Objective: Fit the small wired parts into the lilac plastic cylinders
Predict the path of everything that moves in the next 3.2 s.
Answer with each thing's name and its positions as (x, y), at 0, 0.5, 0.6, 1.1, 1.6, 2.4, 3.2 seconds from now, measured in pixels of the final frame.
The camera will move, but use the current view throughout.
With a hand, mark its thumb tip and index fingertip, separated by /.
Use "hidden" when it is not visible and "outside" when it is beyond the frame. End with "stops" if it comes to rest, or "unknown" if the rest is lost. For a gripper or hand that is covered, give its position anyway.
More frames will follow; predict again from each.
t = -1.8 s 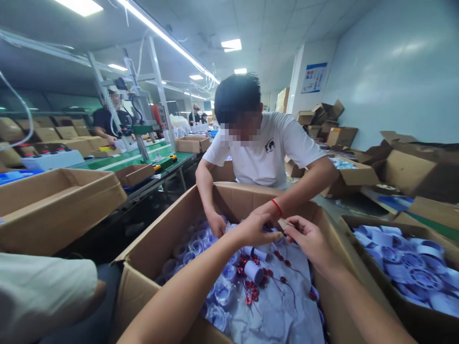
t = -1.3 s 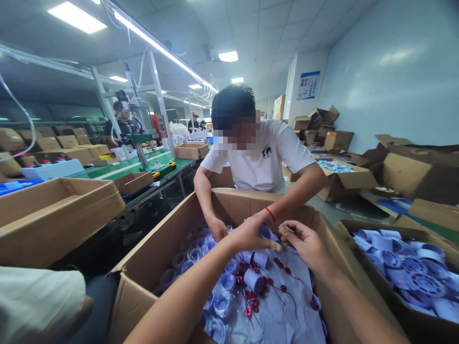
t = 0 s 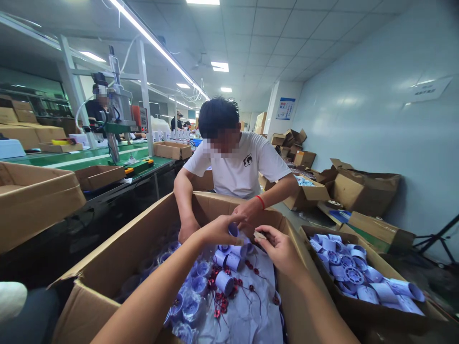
lilac plastic cylinder: (232, 229) (233, 221) (234, 222) (238, 224) (239, 223) (247, 230) (250, 239)
small red wired part: hidden (255, 242) (255, 242) (252, 245) (247, 250) (260, 239) (258, 240)
left hand: (242, 244)/(247, 217) (239, 232)/(239, 207) (241, 232)/(242, 209) (244, 233)/(247, 213) (240, 232)/(247, 212) (250, 239)/(253, 221) (256, 245)/(255, 230)
right hand: (257, 236)/(253, 231) (252, 246)/(249, 238) (251, 247)/(246, 240) (247, 248)/(241, 242) (241, 253)/(236, 249) (256, 238)/(252, 231) (255, 239)/(253, 234)

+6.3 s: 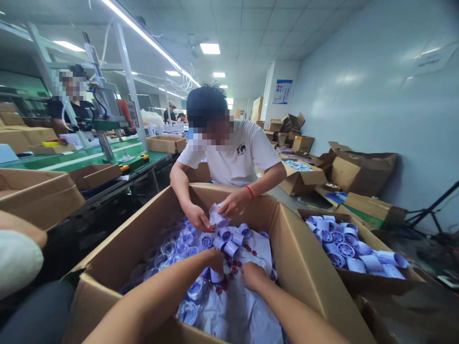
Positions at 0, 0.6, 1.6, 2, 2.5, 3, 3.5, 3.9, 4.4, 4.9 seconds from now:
lilac plastic cylinder: hidden hidden (235, 241) (232, 232) (227, 224) (228, 226) (232, 211) (225, 202) (230, 208) (231, 212)
small red wired part: hidden (241, 229) (244, 227) (244, 227) hidden hidden hidden hidden (253, 222) (252, 228)
right hand: (242, 279)/(243, 277) (244, 220)/(243, 225) (241, 230)/(238, 221) (244, 235)/(242, 223) (243, 224)/(247, 222) (250, 215)/(253, 216) (261, 209)/(263, 209) (259, 212)/(261, 211) (246, 223)/(246, 220) (245, 226)/(237, 224)

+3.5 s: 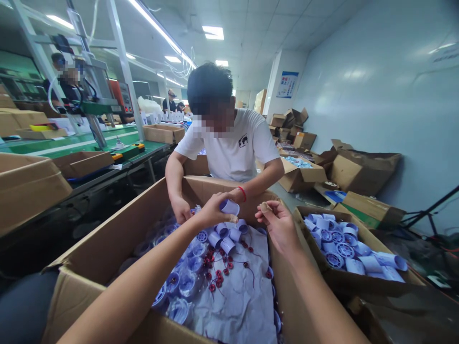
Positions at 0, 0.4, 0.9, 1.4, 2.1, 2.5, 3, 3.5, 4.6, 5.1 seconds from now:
lilac plastic cylinder: (229, 207) (221, 197) (227, 204) (229, 208) (238, 227) (239, 225) (243, 226) (242, 225) hidden hidden
small red wired part: hidden hidden (252, 220) (250, 226) (240, 227) hidden hidden hidden hidden hidden
left hand: (238, 222)/(235, 201) (233, 207)/(227, 185) (231, 213)/(232, 196) (229, 218)/(236, 203) (232, 233)/(249, 219) (232, 236)/(248, 222) (232, 240)/(248, 227) (231, 238)/(247, 226) unknown
right hand: (261, 206)/(263, 207) (259, 210)/(261, 209) (244, 221)/(244, 218) (243, 224)/(234, 222) (241, 223)/(235, 222) (245, 224)/(242, 224) (239, 228)/(241, 215) (236, 230)/(233, 206) unknown

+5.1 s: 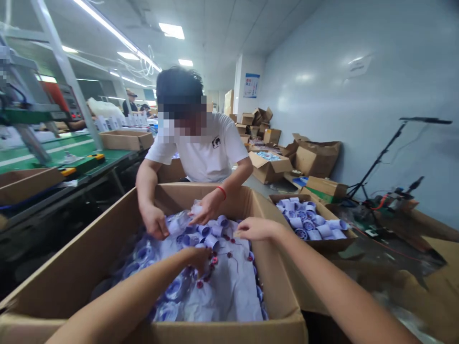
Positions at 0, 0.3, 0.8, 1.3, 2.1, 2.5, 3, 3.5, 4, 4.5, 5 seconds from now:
small red wired part: hidden hidden hidden hidden (213, 232) (218, 226) (217, 230) (221, 221) (220, 214) (219, 215) (229, 206)
right hand: (235, 238)/(240, 239) (215, 286)/(213, 280) (216, 300)/(209, 294) (202, 267)/(208, 267) (220, 217)/(227, 220) (223, 212)/(229, 216) (225, 204)/(227, 212) (227, 210)/(226, 211) (217, 214)/(220, 219) (216, 214)/(221, 220) (229, 202)/(232, 199)

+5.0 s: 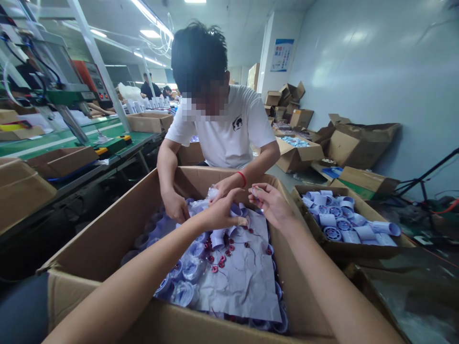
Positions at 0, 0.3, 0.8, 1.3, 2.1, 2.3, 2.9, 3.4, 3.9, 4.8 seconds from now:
lilac plastic cylinder: (235, 210) (234, 208) (232, 205) (231, 205) (231, 201) (230, 202) (232, 205) (230, 207) (230, 205) (233, 211)
small red wired part: (251, 195) hidden hidden hidden (242, 205) (242, 205) (245, 202) (238, 211) (235, 208) hidden
left hand: (246, 222)/(245, 191) (242, 223)/(243, 190) (243, 221)/(241, 192) (243, 221)/(240, 194) (240, 220)/(232, 193) (238, 221)/(240, 194) (236, 222)/(240, 196) (235, 224)/(242, 200) (232, 223)/(240, 200) (239, 218)/(239, 207)
right hand: (252, 191)/(254, 187) (251, 191)/(252, 187) (255, 197)/(246, 191) (247, 202)/(236, 200) (246, 207)/(233, 204) (243, 210)/(234, 204) (244, 205)/(236, 200) (242, 211)/(231, 211) (241, 208)/(228, 212) (232, 211)/(239, 204)

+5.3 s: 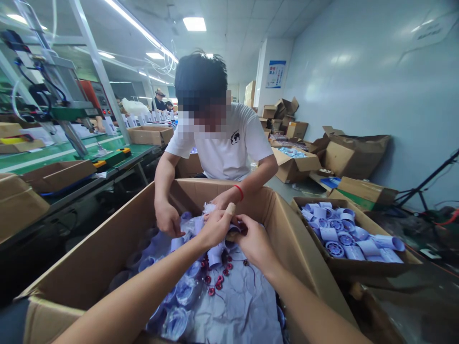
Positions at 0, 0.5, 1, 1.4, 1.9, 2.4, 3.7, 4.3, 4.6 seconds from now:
lilac plastic cylinder: (234, 227) (233, 230) (235, 228) (232, 226) (235, 228) (222, 224) (221, 222) (229, 228) (229, 231)
left hand: (236, 203)/(236, 229) (231, 205)/(234, 226) (237, 209)/(233, 229) (228, 202)/(232, 221) (234, 207)/(234, 227) (221, 196)/(228, 214) (215, 190)/(226, 210) (222, 197)/(231, 214) (221, 199)/(231, 220)
right hand: (233, 236)/(227, 222) (221, 230)/(227, 220) (218, 233)/(228, 226) (219, 231)/(228, 218) (218, 234)/(231, 229) (226, 216)/(226, 219) (232, 216)/(225, 218) (225, 220)/(223, 215) (224, 222)/(223, 216)

